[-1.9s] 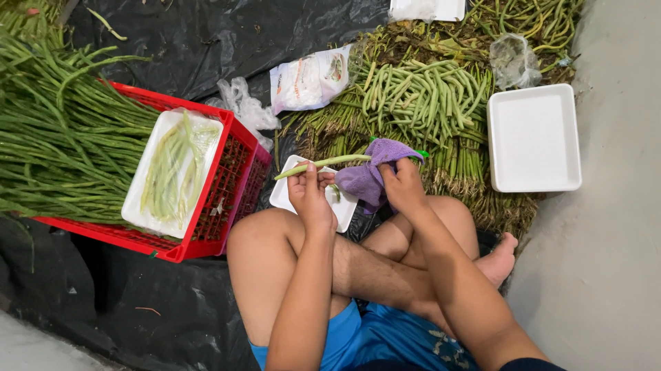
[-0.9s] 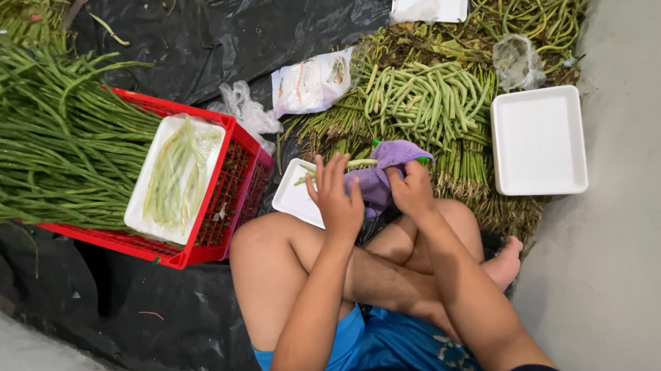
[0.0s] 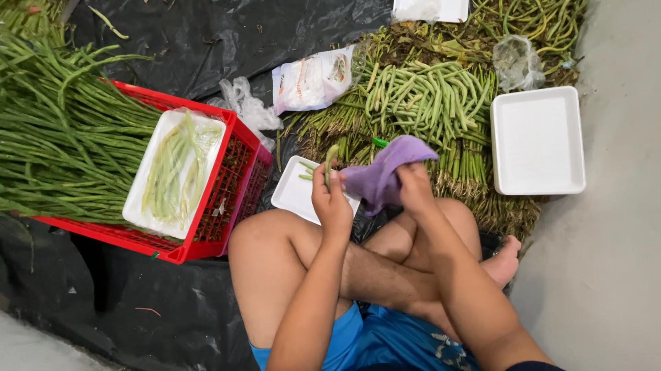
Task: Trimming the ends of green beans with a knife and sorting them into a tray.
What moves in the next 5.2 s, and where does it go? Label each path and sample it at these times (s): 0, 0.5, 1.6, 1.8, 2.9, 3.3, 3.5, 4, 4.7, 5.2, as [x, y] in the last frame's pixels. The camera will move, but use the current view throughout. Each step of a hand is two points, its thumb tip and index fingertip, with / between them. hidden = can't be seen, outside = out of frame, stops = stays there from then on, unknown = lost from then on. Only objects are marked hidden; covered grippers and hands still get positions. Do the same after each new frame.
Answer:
long green bean: [328, 165] [364, 160] [388, 155] [389, 156] [400, 153] [397, 146] [381, 143] [398, 150] [404, 142] [391, 142]
purple cloth: [387, 169] [370, 180] [384, 167] [386, 166] [392, 162] [393, 160] [373, 167] [389, 163] [390, 163] [385, 167]
left hand: [331, 174]/[336, 163] [359, 182]/[361, 152] [367, 186]/[360, 154] [371, 186]/[361, 157] [384, 183]/[384, 184] [377, 183]/[378, 179] [364, 182]/[364, 173] [379, 185]/[383, 180] [380, 186]/[384, 179] [380, 190]/[379, 185]
right hand: [385, 170]/[384, 167] [356, 189]/[359, 201] [382, 160]/[381, 162] [386, 160]/[385, 160] [402, 157]/[398, 154] [395, 154]/[392, 158] [371, 172]/[365, 176] [401, 158]/[396, 155] [404, 156]/[401, 151] [383, 168]/[385, 161]

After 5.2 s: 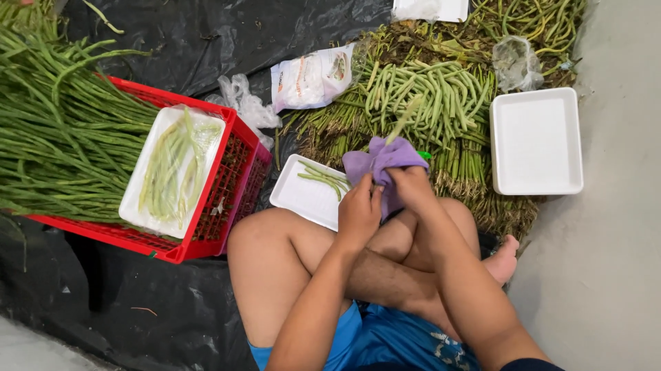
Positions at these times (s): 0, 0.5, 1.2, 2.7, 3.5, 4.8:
long green bean: [390, 140] [386, 140] [398, 170] [391, 140] [412, 146] [394, 138]
purple cloth: [384, 165] [382, 164] [396, 159] [380, 165] [394, 160] [382, 162]
left hand: [380, 188]/[379, 183] [379, 189]/[373, 191] [390, 188]/[392, 183] [379, 189]/[380, 181] [391, 191]/[390, 187] [381, 188]/[379, 182]
right hand: [382, 166]/[383, 159] [381, 170]/[383, 167] [416, 150]/[413, 149] [390, 166]/[381, 167] [412, 155]/[409, 149] [384, 160]/[380, 156]

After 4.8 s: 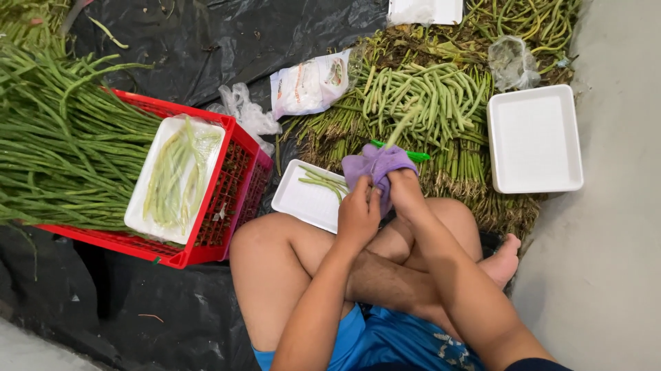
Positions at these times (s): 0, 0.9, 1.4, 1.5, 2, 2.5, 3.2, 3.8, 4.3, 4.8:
long green bean: [390, 143] [403, 146] [404, 147] [397, 143] [406, 148] [395, 150] [394, 151] [400, 152] [383, 149] [399, 151]
purple cloth: [379, 167] [390, 166] [396, 160] [389, 164] [396, 162] [389, 164] [390, 165] [391, 165] [380, 170] [392, 165]
right hand: [381, 165]/[378, 161] [394, 159]/[391, 156] [397, 155]/[393, 152] [392, 158]/[388, 155] [398, 157]/[393, 154] [391, 163]/[385, 159] [392, 165]/[385, 161] [393, 166]/[387, 163] [386, 167]/[379, 164] [396, 168]/[387, 166]

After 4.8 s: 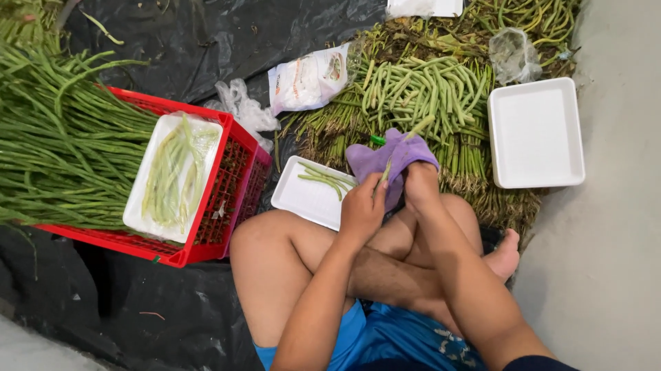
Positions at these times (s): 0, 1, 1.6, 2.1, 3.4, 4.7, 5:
long green bean: [400, 144] [394, 149] [389, 146] [388, 146] [391, 144] [404, 153] [372, 137]
purple cloth: [393, 159] [393, 162] [380, 165] [381, 165] [386, 162] [417, 149] [422, 145]
left hand: [383, 183]/[389, 183] [382, 190]/[378, 193] [377, 189]/[376, 184] [376, 188]/[377, 184] [384, 189]/[384, 187] [384, 189]/[387, 189] [363, 176]/[373, 173]
right hand: [396, 162]/[388, 159] [398, 163]/[389, 161] [388, 169]/[380, 167] [389, 170]/[380, 168] [396, 161]/[385, 157] [451, 135]/[433, 123] [448, 141]/[430, 126]

